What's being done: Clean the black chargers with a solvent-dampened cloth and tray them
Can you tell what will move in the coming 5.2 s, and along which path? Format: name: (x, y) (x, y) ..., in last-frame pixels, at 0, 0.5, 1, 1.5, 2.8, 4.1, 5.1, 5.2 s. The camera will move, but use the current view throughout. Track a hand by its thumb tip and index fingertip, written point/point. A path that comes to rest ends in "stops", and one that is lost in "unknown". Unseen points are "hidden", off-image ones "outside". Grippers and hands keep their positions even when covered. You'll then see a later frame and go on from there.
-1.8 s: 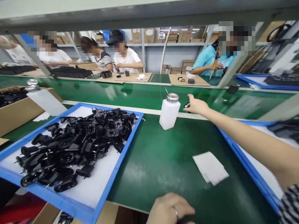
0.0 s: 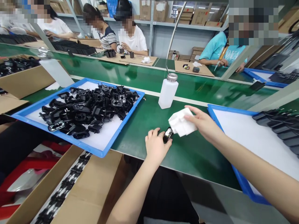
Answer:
black charger body: (168, 135) (167, 136) (166, 135) (166, 135) (166, 134) (168, 134) (174, 133) (169, 136)
black two-pin plug cap: hidden hidden (123, 116) (144, 110) (174, 120) (169, 130) (174, 128) (169, 131)
left hand: (170, 138)/(165, 133) (166, 140)/(164, 133) (118, 122)/(124, 113) (138, 125)/(144, 110) (166, 140)/(163, 128) (164, 139)/(163, 134) unknown
right hand: (183, 116)/(182, 107) (183, 118)/(181, 110) (182, 119)/(183, 112) (182, 120)/(176, 115) (176, 123)/(173, 120) (171, 137)/(171, 134) stops

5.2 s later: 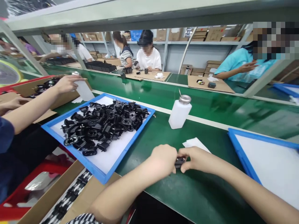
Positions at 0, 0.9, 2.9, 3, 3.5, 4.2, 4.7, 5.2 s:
black charger body: (179, 164) (174, 176) outside hidden hidden hidden hidden hidden
black two-pin plug cap: (180, 159) (170, 157) outside hidden hidden hidden hidden hidden
white cleaning cloth: (196, 145) (196, 145) (196, 145) (196, 145) (196, 145) (196, 145) (198, 147) (203, 115)
right hand: (183, 169)/(180, 163) (168, 187)/(179, 169) outside outside outside (247, 153)/(243, 146) (198, 145)/(205, 147) (201, 111)/(203, 105)

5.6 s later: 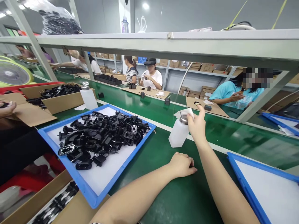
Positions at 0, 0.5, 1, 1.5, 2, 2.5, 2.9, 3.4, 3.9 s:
right hand: (189, 115)/(196, 105) (190, 114)/(195, 105) (189, 116)/(189, 106) (189, 116)/(190, 107) (190, 116)/(190, 107) (187, 114)/(185, 104) (189, 118)/(188, 106) (189, 120)/(188, 104) (189, 112)/(187, 107)

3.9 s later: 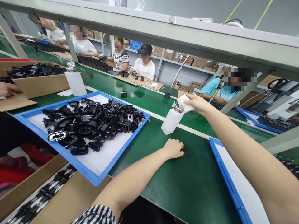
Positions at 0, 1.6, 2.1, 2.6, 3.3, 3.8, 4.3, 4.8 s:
white cleaning cloth: (186, 103) (185, 151) (201, 104) (181, 105) (184, 107) (185, 107) (180, 103) (182, 103)
black charger body: (123, 94) (123, 94) (123, 94) (123, 94) (161, 106) (158, 106) (167, 146) (168, 165)
left hand: (184, 152)/(182, 148) (194, 149)/(194, 135) (183, 152)/(182, 149) (169, 149)/(168, 145) (162, 114)/(161, 111) (161, 112)/(159, 110) (167, 153)/(166, 148) (163, 167)/(159, 156)
right hand: (183, 102)/(181, 98) (200, 143)/(186, 132) (202, 102)/(199, 94) (182, 107)/(183, 96) (184, 109)/(186, 97) (186, 107)/(188, 96) (181, 105)/(182, 95) (182, 105)/(183, 95)

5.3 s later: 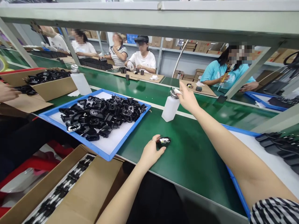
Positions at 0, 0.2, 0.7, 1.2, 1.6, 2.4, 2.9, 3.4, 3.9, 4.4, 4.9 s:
white cleaning cloth: (178, 91) (181, 94) (162, 136) (171, 127) (162, 141) (161, 139) (184, 141) (182, 144) stops
black charger body: (164, 142) (163, 141) (158, 142) (163, 142) (158, 148) (157, 147) (164, 144) stops
black two-pin plug cap: hidden hidden hidden hidden hidden hidden hidden (104, 133) (138, 138) (166, 143) (170, 141)
left hand: (163, 147)/(160, 136) (164, 146)/(162, 139) (162, 147)/(161, 143) (164, 148)/(162, 142) (160, 147)/(162, 143) (160, 147)/(161, 148) (163, 153)/(161, 140) (107, 135)/(105, 129) (138, 142)/(134, 130) (167, 151)/(161, 133) (167, 150)/(164, 138)
right hand: (178, 94)/(177, 82) (181, 96)/(182, 81) (167, 146)/(165, 131) (175, 130)/(178, 119) (169, 152)/(163, 138) (167, 150)/(162, 137) (192, 137)/(191, 128) (190, 136)/(192, 127) (175, 144)/(168, 142) (169, 142)/(168, 146) (171, 141)/(169, 140)

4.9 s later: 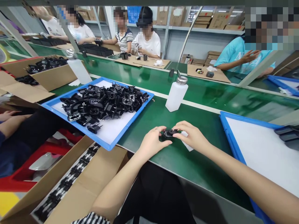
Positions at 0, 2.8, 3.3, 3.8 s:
black charger body: (165, 136) hidden hidden (183, 141)
black two-pin plug cap: (174, 133) hidden hidden (187, 138)

